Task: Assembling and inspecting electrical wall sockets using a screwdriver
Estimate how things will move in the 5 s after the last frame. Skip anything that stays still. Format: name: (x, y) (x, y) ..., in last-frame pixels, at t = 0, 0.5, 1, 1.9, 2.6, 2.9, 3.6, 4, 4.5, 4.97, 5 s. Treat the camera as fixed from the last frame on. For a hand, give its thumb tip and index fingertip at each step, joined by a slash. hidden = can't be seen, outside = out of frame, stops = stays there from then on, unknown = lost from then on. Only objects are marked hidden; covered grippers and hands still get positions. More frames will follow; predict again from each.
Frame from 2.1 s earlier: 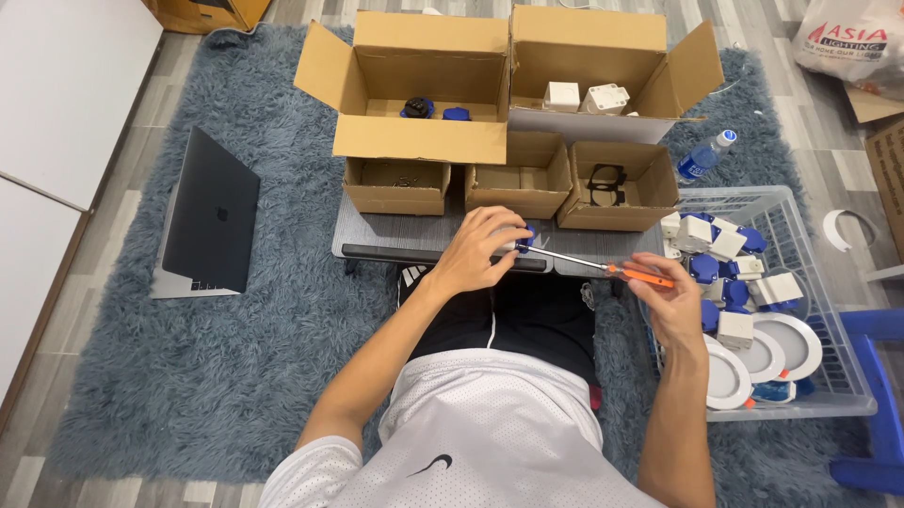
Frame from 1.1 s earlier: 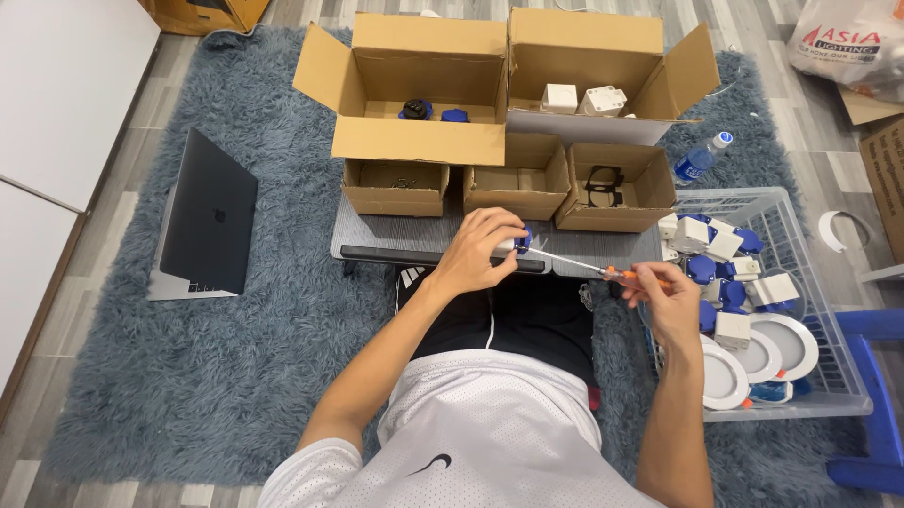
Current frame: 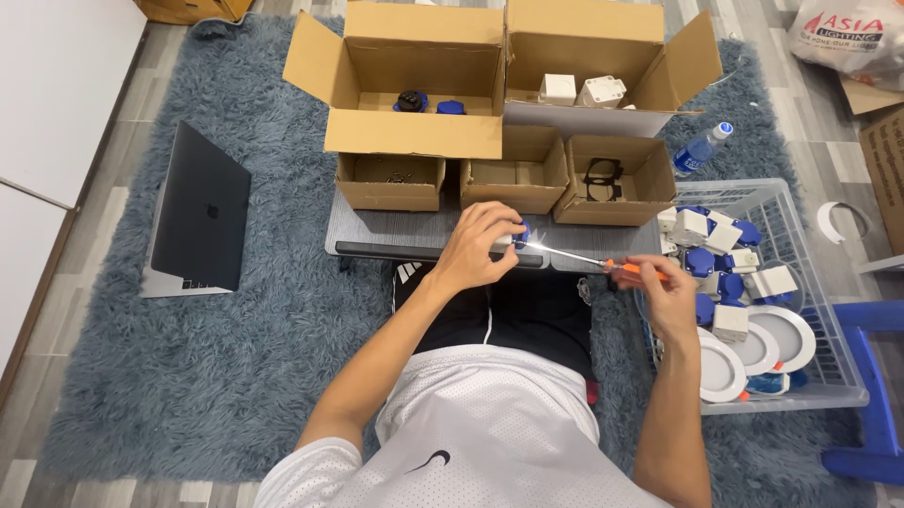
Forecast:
orange-handled screwdriver: (599, 262) (600, 264) (599, 263) (597, 263) (600, 267) (608, 266) (618, 260) stops
left hand: (513, 246)/(521, 232) (512, 247)/(522, 233) (513, 246)/(522, 232) (512, 246)/(522, 231) (514, 246)/(523, 231) (520, 244)/(523, 230) (443, 178)/(445, 178) (407, 164)/(399, 168) (509, 241)/(500, 202) (513, 255)/(510, 216) (512, 256)/(510, 217)
right hand: (641, 261)/(631, 258) (636, 268)/(637, 258) (629, 273)/(641, 258) (624, 283)/(637, 279) (634, 281)/(639, 270) (641, 282)/(648, 271) (656, 277)/(661, 269) (663, 273)/(666, 266) (665, 276)/(674, 261) (687, 266)/(685, 259) (688, 266)/(686, 259)

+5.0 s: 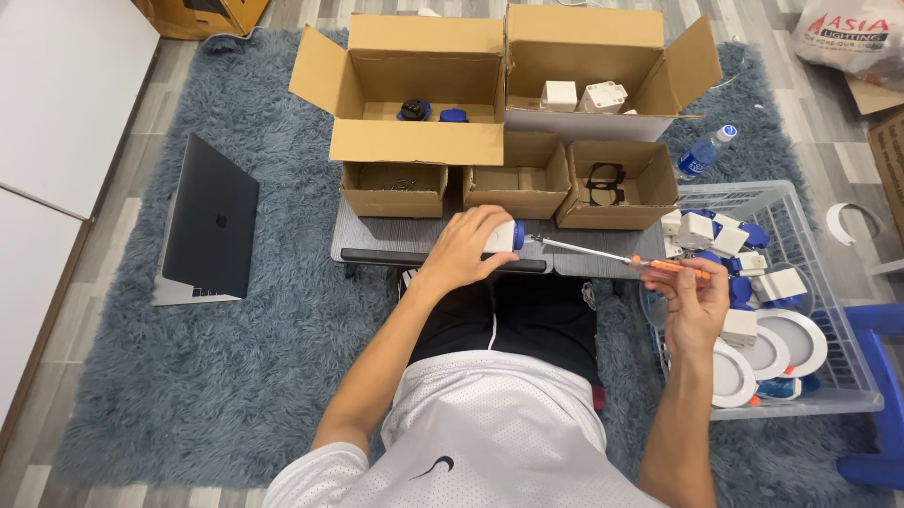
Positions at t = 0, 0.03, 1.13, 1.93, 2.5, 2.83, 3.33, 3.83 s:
orange-handled screwdriver: (624, 260) (624, 260) (608, 262) (604, 266) stops
left hand: (515, 259)/(511, 221) (514, 260)/(511, 221) (515, 255)/(520, 239) stops
right hand: (690, 269)/(688, 261) (691, 268)/(689, 262) (667, 265)/(667, 259) (638, 281)/(648, 270) (640, 269)/(642, 261) (635, 276)/(644, 258) (636, 277)/(646, 263) (646, 266)/(643, 261)

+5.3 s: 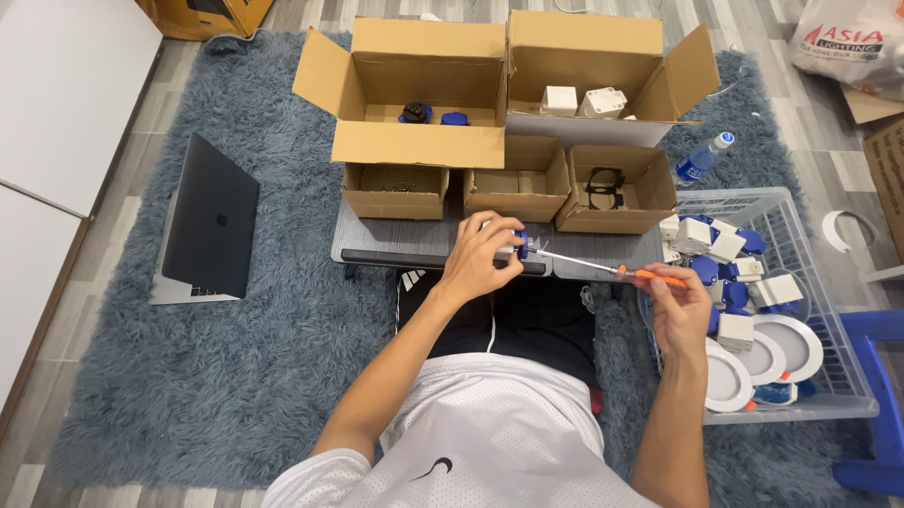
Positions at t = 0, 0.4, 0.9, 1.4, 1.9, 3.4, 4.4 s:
orange-handled screwdriver: (612, 270) (607, 269) (604, 276) (603, 273) (603, 274) (628, 264) (607, 249)
left hand: (513, 257)/(521, 244) (513, 257)/(520, 244) (513, 257)/(521, 244) (513, 257)/(520, 245) (515, 257)/(519, 245) (427, 170)/(414, 169) (518, 262)/(534, 222)
right hand: (656, 277)/(660, 271) (649, 275)/(653, 268) (645, 270)/(636, 271) (628, 289)/(640, 272) (639, 283)/(643, 271) (663, 280)/(665, 270) (633, 267)/(637, 258)

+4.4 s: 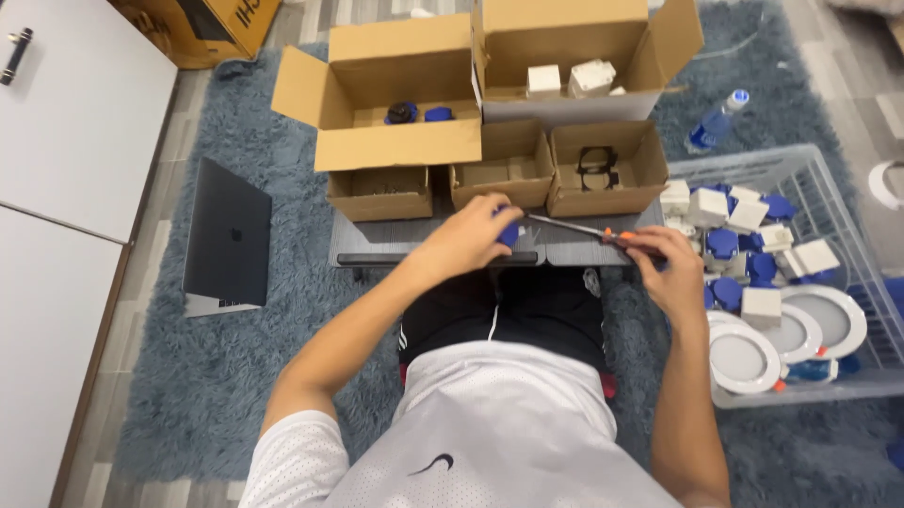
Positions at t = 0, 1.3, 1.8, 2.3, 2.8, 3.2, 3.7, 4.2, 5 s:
orange-handled screwdriver: (596, 233) (580, 231) (580, 231) (580, 231) (580, 231) (588, 233) (595, 237) (522, 277) (530, 270)
blue socket with flip lid and black back: (508, 230) (482, 232) (476, 251) (386, 198) (393, 233) (402, 246) (427, 252) (435, 257) (446, 257)
black rubber gasket: hidden hidden (500, 249) (594, 156) (586, 165) stops
left hand: (507, 253)/(519, 212) (488, 261)/(490, 224) (485, 274)/(473, 236) (399, 213)/(380, 184) (366, 229)/(400, 209) (372, 233)/(409, 224) (411, 239)/(443, 234) (431, 240)/(461, 240) (448, 232)/(472, 242)
right hand: (628, 249)/(630, 239) (513, 225)/(498, 210) (501, 238)/(494, 230) (618, 169)/(623, 157) (609, 181)/(613, 171) (563, 235)/(560, 226) (606, 245)/(590, 229) (547, 281)/(523, 273) (543, 268)/(515, 264)

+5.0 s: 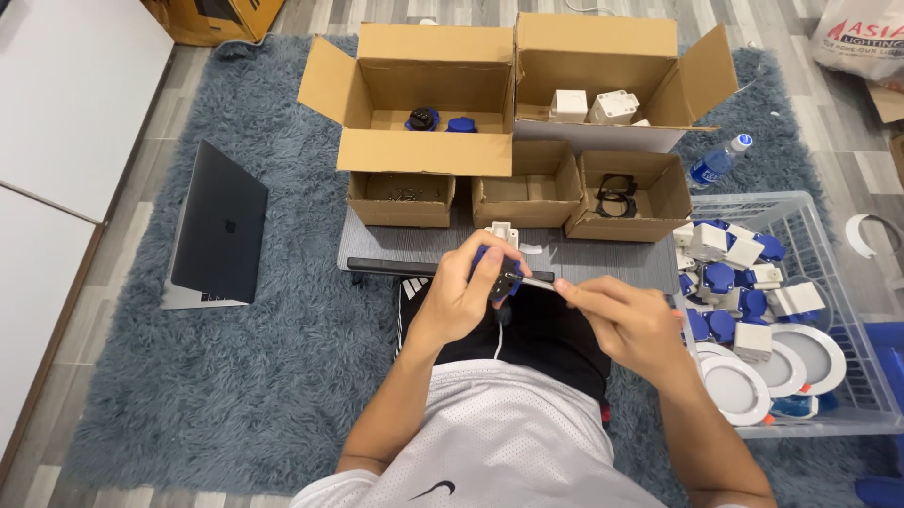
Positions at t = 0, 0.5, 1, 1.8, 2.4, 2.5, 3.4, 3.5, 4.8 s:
orange-handled screwdriver: (593, 296) (576, 297) (569, 293) (601, 280) (572, 290) (575, 289) (574, 284) (578, 283) (563, 320)
blue socket with flip lid and black back: (500, 274) (489, 264) (471, 257) (493, 266) (486, 263) (472, 253) (482, 259) (483, 261) (487, 284)
left hand: (499, 248)/(519, 259) (491, 244)/(502, 245) (441, 231)/(476, 238) (470, 238)/(500, 247) (462, 242)/(488, 242) (442, 234)/(472, 235) (452, 231)/(483, 239) (454, 230)/(486, 242) (500, 308)/(493, 257)
right hand: (584, 292)/(557, 285) (562, 294)/(546, 279) (556, 288)/(540, 278) (578, 273)/(544, 272) (544, 286)/(529, 280) (551, 286)/(534, 282) (557, 277)/(530, 275) (561, 276)/(532, 275) (553, 322)/(559, 291)

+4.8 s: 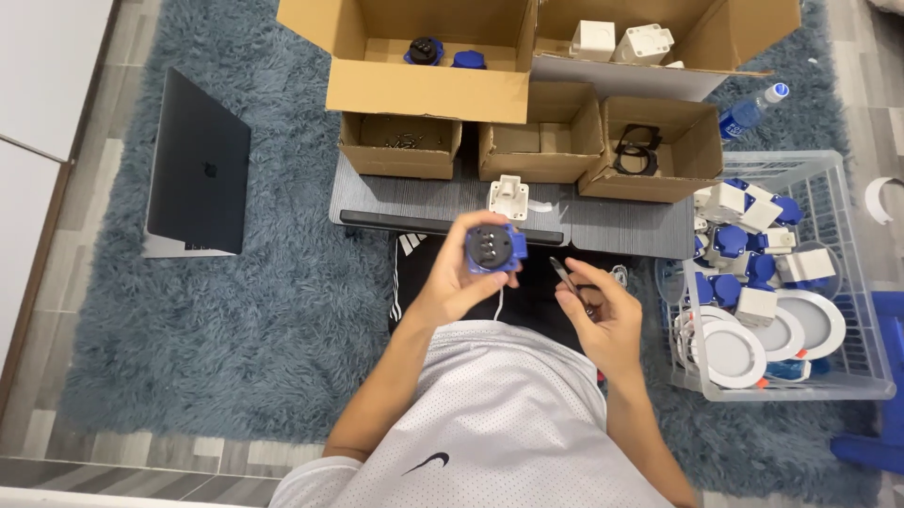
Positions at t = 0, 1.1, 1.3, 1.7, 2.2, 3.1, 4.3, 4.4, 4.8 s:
orange-handled screwdriver: (576, 292) (575, 310) (576, 309) (604, 297) (637, 253) (622, 205) (594, 275) (587, 283) (579, 282)
blue socket with flip lid and black back: (494, 248) (534, 267) (538, 264) (539, 271) (554, 268) (534, 222) (521, 241) (521, 244) (526, 230)
left hand: (507, 275)/(502, 219) (515, 258)/(538, 234) (514, 253)/(546, 227) (503, 243)/(555, 229) (532, 250)/(578, 238) (509, 200)/(561, 181) (492, 212)/(547, 182) (491, 218)/(542, 181) (516, 235)/(540, 169)
right hand: (561, 290)/(570, 257) (528, 281)/(550, 249) (532, 281)/(553, 251) (534, 296)/(557, 248) (618, 226)/(589, 245) (605, 170)/(589, 205) (517, 275)/(553, 219) (517, 277)/(551, 225) (517, 266)/(556, 217)

